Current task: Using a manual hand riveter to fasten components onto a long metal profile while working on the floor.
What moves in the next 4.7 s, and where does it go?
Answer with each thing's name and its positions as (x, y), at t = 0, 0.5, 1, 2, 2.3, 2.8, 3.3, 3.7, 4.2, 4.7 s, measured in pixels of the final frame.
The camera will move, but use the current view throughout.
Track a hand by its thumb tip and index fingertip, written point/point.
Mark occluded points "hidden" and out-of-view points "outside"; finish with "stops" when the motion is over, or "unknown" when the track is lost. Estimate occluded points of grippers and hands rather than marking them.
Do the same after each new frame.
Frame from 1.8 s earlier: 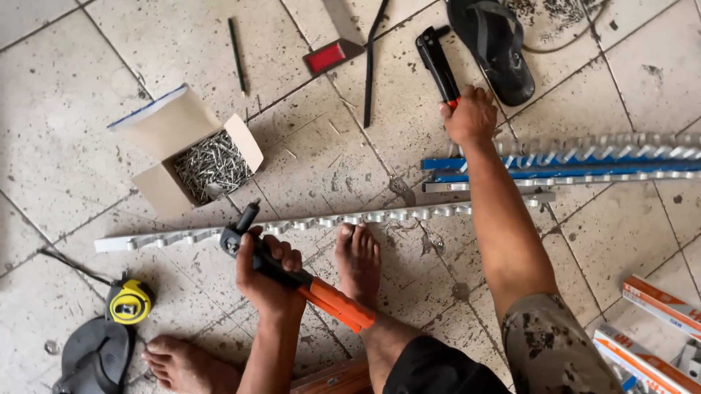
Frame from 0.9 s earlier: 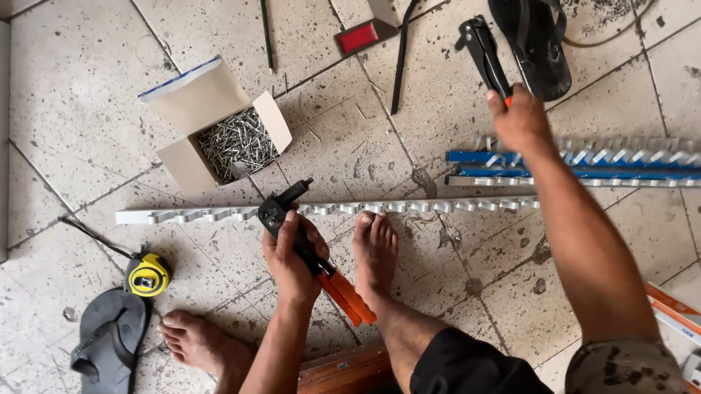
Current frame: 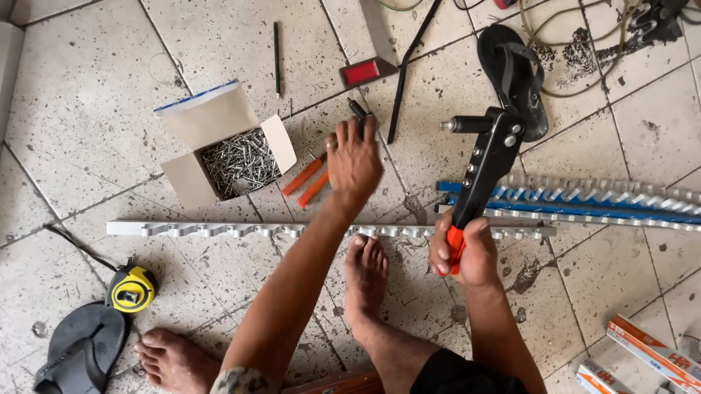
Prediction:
black hand riveter with red handles: (476, 192) (443, 212) (358, 233) (309, 275) (238, 290) (200, 293) (242, 253) (380, 225) (436, 206) (349, 254)
left hand: (366, 151)/(371, 119) (459, 221)/(454, 179) (393, 220)/(386, 183) (344, 256)/(326, 227) (277, 262)/(256, 239) (238, 262)/(215, 234) (260, 244)/(242, 217) (361, 195)/(361, 207) (426, 185)/(428, 195) (392, 235)/(376, 199)
right hand: (489, 219)/(444, 229) (414, 239)/(399, 249) (450, 210)/(463, 185) (359, 189)/(362, 177) (258, 151)/(254, 137) (255, 149)/(252, 146) (320, 195)/(318, 201) (440, 291)/(433, 296) (511, 264)/(497, 262) (483, 213)/(484, 208)

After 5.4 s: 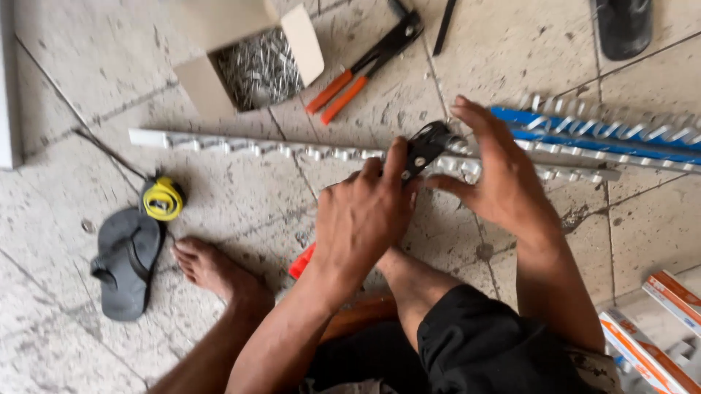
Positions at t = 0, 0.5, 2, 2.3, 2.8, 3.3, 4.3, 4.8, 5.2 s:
black hand riveter with red handles: (372, 197) (468, 189) (424, 202) (420, 200) (409, 201) (414, 206) (420, 204) (416, 203) (420, 216)
small silver blind rivet: (464, 148) (583, 167) hidden hidden hidden hidden hidden hidden hidden
left hand: (422, 181)/(401, 142) (512, 196)/(487, 166) (402, 158)/(416, 169) (375, 173)/(407, 178) (352, 173)/(378, 172) (386, 172)/(412, 182) (398, 165)/(408, 170) (373, 161)/(400, 166) (381, 165)/(389, 170)
right hand: (426, 186)/(443, 120) (430, 214)/(440, 190) (432, 222)/(442, 217) (426, 233)/(437, 221) (423, 239)/(437, 237) (415, 246)/(432, 240) (410, 250)/(431, 252) (422, 251)/(434, 236) (433, 239)/(439, 247)

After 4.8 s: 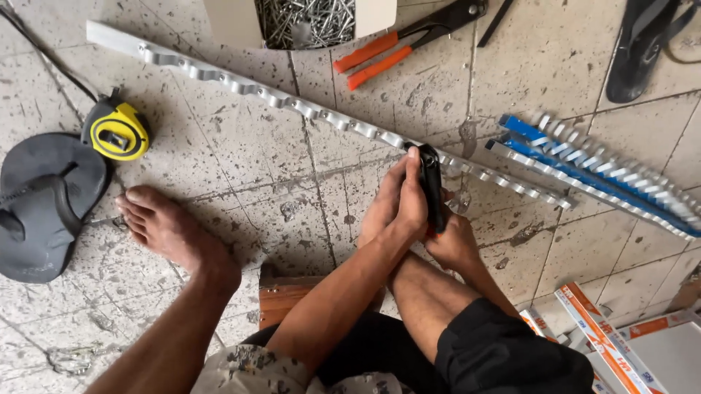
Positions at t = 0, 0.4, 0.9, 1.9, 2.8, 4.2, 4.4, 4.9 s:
black hand riveter with red handles: (433, 195) (445, 211) (440, 195) (438, 196) (543, 209) (282, 195) (303, 195) (347, 200)
left hand: (410, 144)/(426, 153) (415, 149)/(410, 153) (411, 148)/(409, 155) (417, 149)/(430, 166) (558, 156)/(538, 142) (342, 172)/(328, 115) (364, 178)/(349, 124) (401, 202)/(394, 169)
right hand: (422, 242)/(436, 229) (461, 239)/(460, 246) (414, 245)/(428, 237) (416, 220)/(424, 226) (543, 258)/(567, 231) outside outside outside

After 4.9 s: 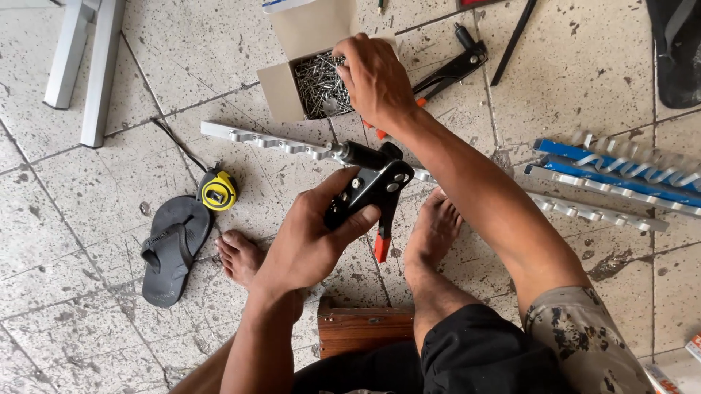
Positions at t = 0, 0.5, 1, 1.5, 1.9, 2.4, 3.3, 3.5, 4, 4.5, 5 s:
black hand riveter with red handles: (345, 213) (333, 217) (324, 225) (322, 227) (351, 221) (464, 178) (543, 197) (450, 218) (427, 209) (432, 213) (424, 213)
long silver metal profile with clips: (422, 175) (422, 175) (422, 175) (422, 175) (422, 175) (422, 175) (363, 171) (356, 168) (342, 164) stops
small silver blind rivet: hidden (375, 62) (407, 158) (408, 129) (409, 108) (410, 85) (503, 119) (396, 174) hidden hidden hidden
left hand: (380, 210)/(382, 191) (373, 211)/(365, 183) (378, 202)/(367, 163) (370, 203)/(359, 166) (395, 200)/(379, 170) (531, 167)/(490, 137) (374, 176)/(374, 157) (392, 176)/(383, 173) (385, 173)/(378, 177) (379, 177)/(380, 179) (379, 187)/(416, 183)
right hand: (340, 67)/(340, 55) (386, 34)/(397, 31) (413, 135)/(435, 155) (391, 158)/(410, 150) (370, 220)/(378, 157) (433, 208)/(426, 189) (526, 207)/(537, 204) (447, 226)/(459, 216) (426, 222)/(435, 203) (425, 224)/(434, 200) (423, 228)/(434, 199)

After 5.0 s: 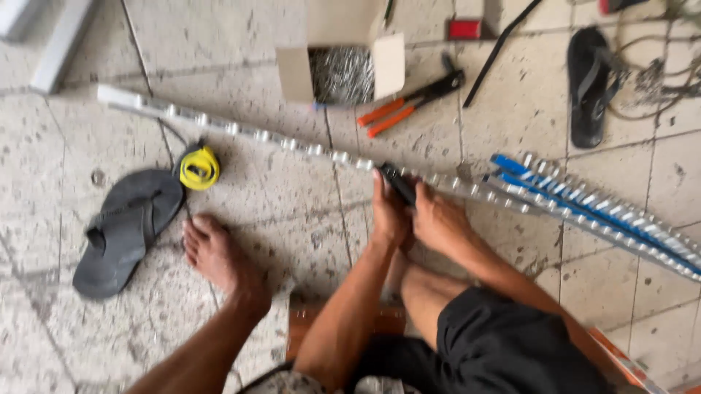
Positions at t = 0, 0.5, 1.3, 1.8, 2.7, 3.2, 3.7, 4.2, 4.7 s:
black hand riveter with red handles: (411, 199) (413, 206) (417, 210) (427, 212) (412, 201) (412, 199) (428, 203) (410, 204) (411, 200)
left hand: (375, 171)/(403, 174) (380, 169)/(412, 188) (380, 167)/(414, 189) (383, 162)/(418, 187) (377, 160)/(414, 183) (377, 163)/(413, 184) (374, 164)/(412, 182) (445, 181)/(429, 181) (434, 186)/(418, 178)
right hand: (410, 212)/(419, 188) (415, 245)/(427, 243) (421, 247)/(436, 243) (437, 225)/(451, 238) (413, 234)/(421, 234) (421, 247)/(421, 238) (444, 235)/(453, 232) (422, 245)/(421, 233) (421, 246)/(424, 234)

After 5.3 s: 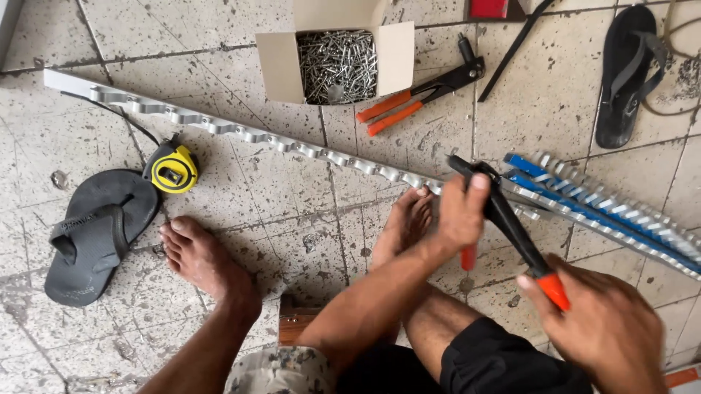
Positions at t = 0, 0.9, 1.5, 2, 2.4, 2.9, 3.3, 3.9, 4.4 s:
black hand riveter with red handles: (498, 219) (538, 220) (491, 207) (426, 232) (346, 235) (325, 227) (323, 223) (320, 220) (329, 219)
small silver blind rivet: hidden hidden hidden hidden hidden hidden hidden (405, 56) (424, 162)
left hand: (475, 178)/(482, 198) (534, 190)/(535, 186) (516, 222)/(537, 167) (471, 220)/(471, 171) (376, 227)/(384, 174) (359, 212)/(359, 160) (358, 206)/(357, 161) (356, 202)/(352, 157) (367, 203)/(368, 163)
right hand: (520, 268)/(544, 283) (547, 278)/(564, 290) (427, 229)/(434, 214) (404, 200)/(409, 164) (392, 164)/(396, 146) (341, 62)/(339, 47) (355, 50)/(355, 49) (416, 48)/(413, 55) (434, 155)/(435, 160)

